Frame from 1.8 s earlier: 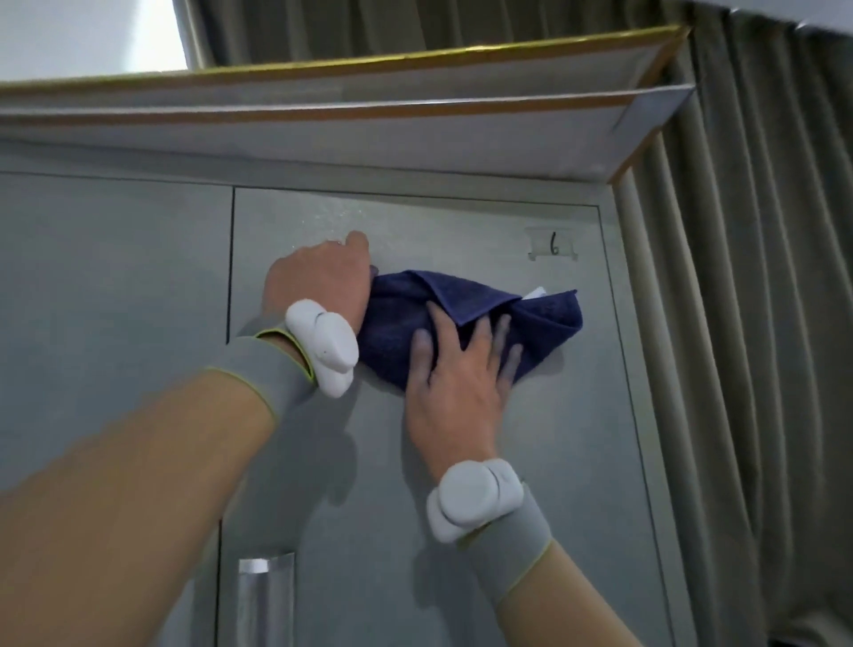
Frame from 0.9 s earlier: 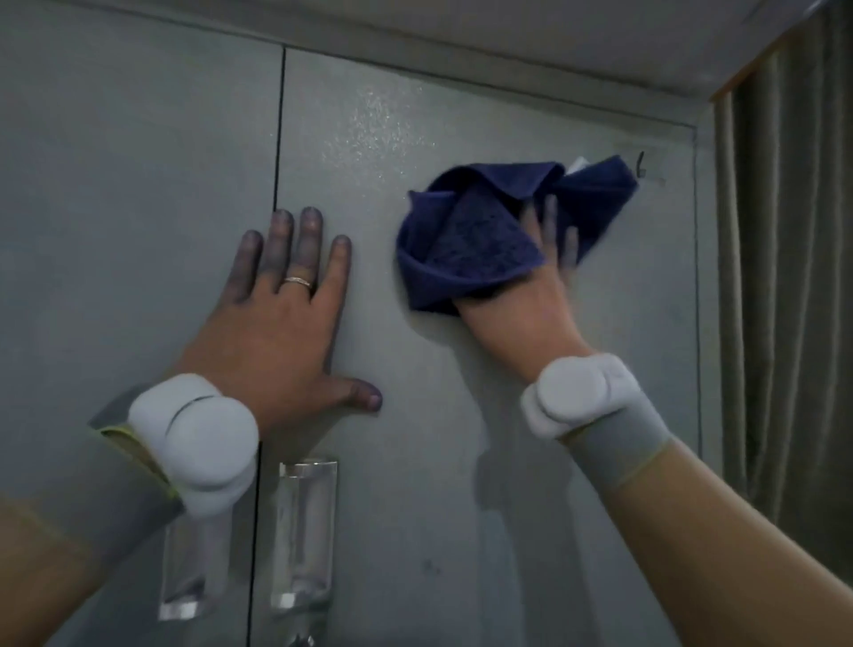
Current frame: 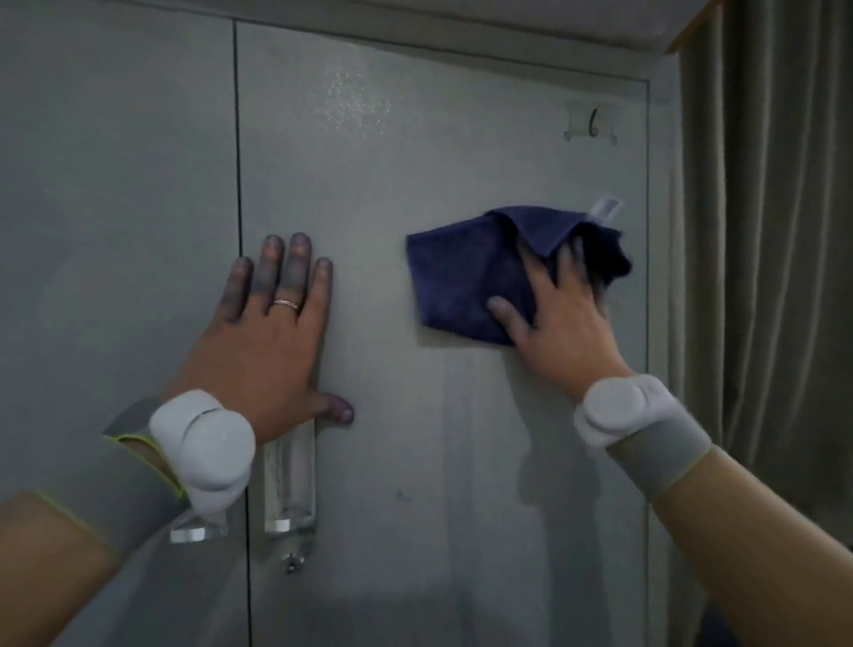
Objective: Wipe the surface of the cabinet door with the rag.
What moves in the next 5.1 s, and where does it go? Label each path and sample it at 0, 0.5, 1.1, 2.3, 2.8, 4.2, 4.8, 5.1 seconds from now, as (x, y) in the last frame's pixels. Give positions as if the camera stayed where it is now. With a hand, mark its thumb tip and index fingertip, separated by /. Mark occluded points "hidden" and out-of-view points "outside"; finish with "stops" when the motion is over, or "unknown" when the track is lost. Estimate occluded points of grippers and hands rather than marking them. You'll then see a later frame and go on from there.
dark blue rag: (513, 269) (441, 302) (449, 228) (608, 219) (465, 267) (459, 361) (432, 394) (585, 390)
left hand: (355, 417)/(322, 257) (343, 439)/(319, 282) (364, 435)/(318, 282) (370, 377)/(321, 216) (357, 414)/(320, 251) (365, 471)/(337, 317) (361, 490)/(338, 338) (338, 543)/(338, 375)
right hand: (496, 296)/(528, 232) (409, 337)/(435, 270) (387, 267)/(433, 200) (550, 239)/(593, 194) (451, 291)/(482, 228) (444, 386)/(473, 320) (401, 433)/(424, 369) (539, 422)/(573, 361)

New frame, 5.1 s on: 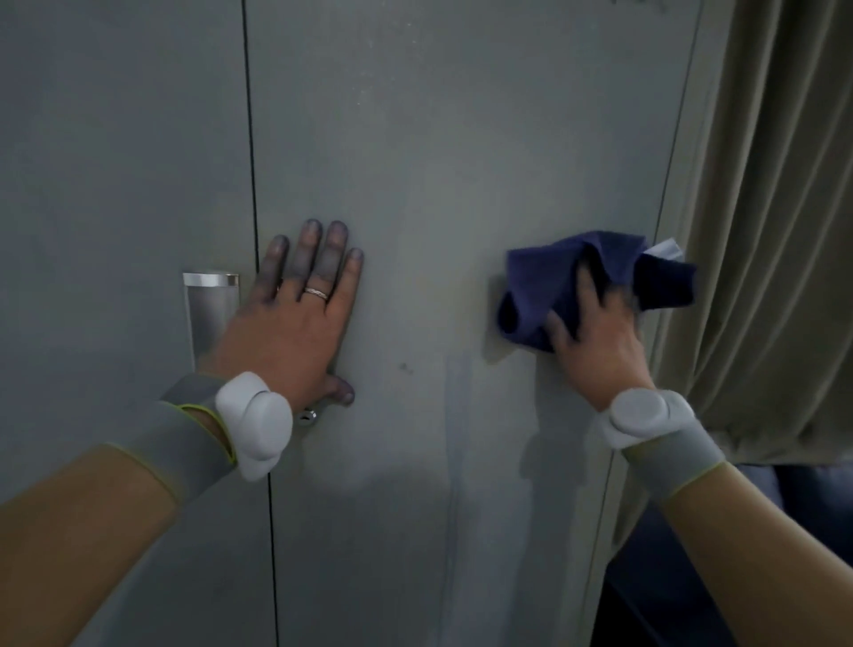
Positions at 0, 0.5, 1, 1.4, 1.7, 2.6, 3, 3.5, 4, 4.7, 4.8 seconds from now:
dark blue rag: (586, 283) (473, 323) (453, 354) (569, 359) (471, 386) (428, 404) (576, 399) (461, 442) (468, 471) (505, 497) (443, 515)
left hand: (346, 402)/(350, 246) (350, 408)/(348, 258) (349, 409)/(350, 272) (346, 457)/(360, 307) (360, 435)/(362, 306) (353, 422)/(352, 341) (335, 495)/(351, 375) (329, 526)/(357, 408) (339, 538)/(358, 415) (328, 591)/(349, 468) (331, 586)/(349, 469)
right hand: (538, 311)/(579, 256) (456, 350)/(486, 292) (405, 386)/(439, 322) (526, 386)/(561, 333) (423, 413)/(457, 359) (407, 434)/(429, 379) (526, 438)/(554, 385) (454, 473)/(474, 418) (430, 500)/(452, 446) (451, 550)/(485, 489) (420, 545)/(432, 498)

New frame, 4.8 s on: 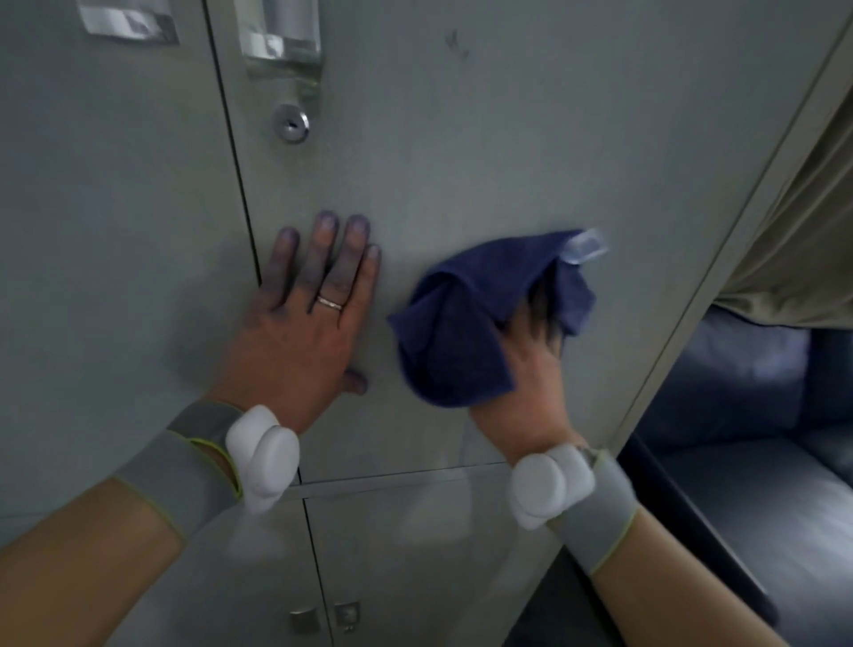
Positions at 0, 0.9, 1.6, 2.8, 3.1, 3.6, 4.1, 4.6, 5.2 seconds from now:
dark blue rag: (486, 310) (453, 350) (446, 393) (536, 448) (403, 467) (468, 477) (455, 270) outside hidden
left hand: (348, 382)/(365, 235) (380, 402)/(367, 308) (370, 419)/(362, 346) (353, 484)/(358, 407) (342, 456)/(350, 416) (339, 482)/(357, 412) (302, 301)/(346, 228) outside unknown
right hand: (455, 341)/(473, 289) (442, 386)/(469, 332) (427, 422)/(443, 376) (494, 472)/(521, 440) (387, 496)/(399, 460) (437, 481)/(456, 436) (412, 294)/(452, 212) outside unknown

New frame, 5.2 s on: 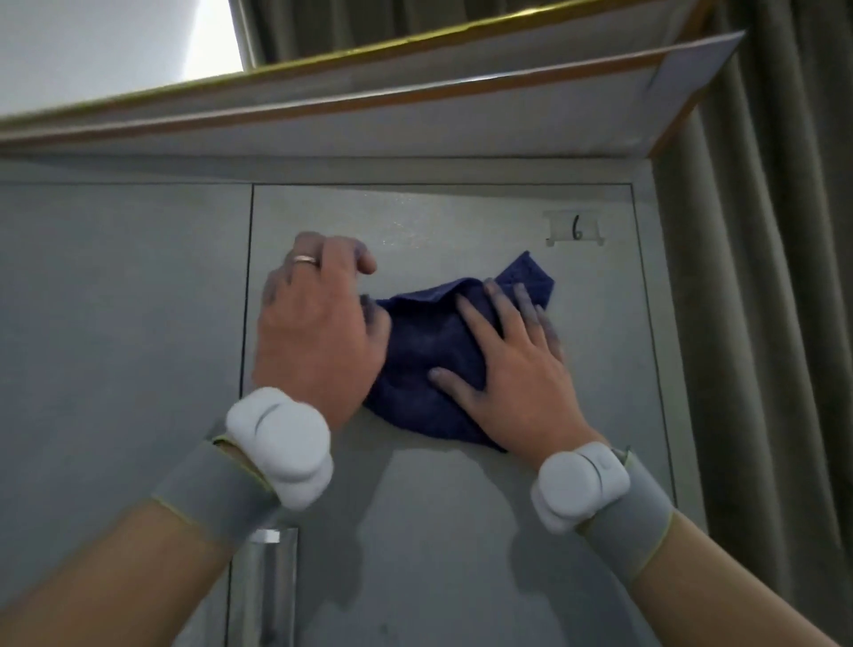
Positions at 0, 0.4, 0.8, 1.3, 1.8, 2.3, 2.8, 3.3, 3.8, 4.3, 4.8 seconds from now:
dark blue rag: (453, 354) (453, 356) (471, 356) (185, 336) outside (33, 417) (50, 447) outside (65, 488) outside outside
left hand: (379, 308)/(378, 279) (430, 423)/(470, 333) (447, 452)/(513, 363) (223, 413)/(242, 298) outside (37, 501)/(96, 392) (142, 499)/(134, 379) outside (118, 558)/(117, 425) (15, 631)/(21, 486) outside/(9, 563)
right hand: (433, 368)/(458, 293) (470, 399)/(490, 280) (484, 407)/(508, 270) (249, 433)/(305, 304) (124, 510)/(206, 366) (128, 526)/(192, 370) (159, 526)/(214, 379) (165, 517)/(231, 389) (123, 571)/(221, 423) (137, 608)/(213, 461) outside/(164, 503)

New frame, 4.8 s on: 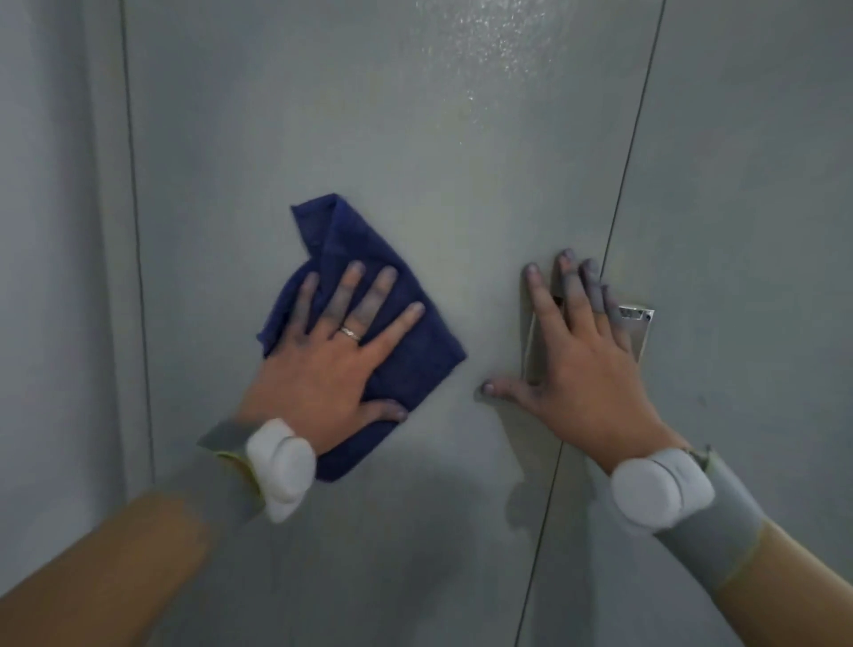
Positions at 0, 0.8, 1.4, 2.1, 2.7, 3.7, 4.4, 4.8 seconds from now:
dark blue rag: (355, 331) (375, 365) (398, 390) (260, 404) (379, 444) (365, 483) (420, 506) (242, 543)
left hand: (395, 406)/(398, 296) (409, 443)/(420, 342) (433, 489)/(475, 386) (325, 493)/(346, 384) (403, 533)/(435, 437) (382, 574)/(421, 484) (431, 604)/(473, 520) (267, 626)/(310, 542)
right hand: (477, 384)/(538, 266) (482, 439)/(526, 310) (513, 446)/(556, 332) (466, 469)/(482, 349) (487, 506)/(486, 391) (449, 547)/(452, 443) (481, 608)/(468, 494) (404, 625)/(386, 521)

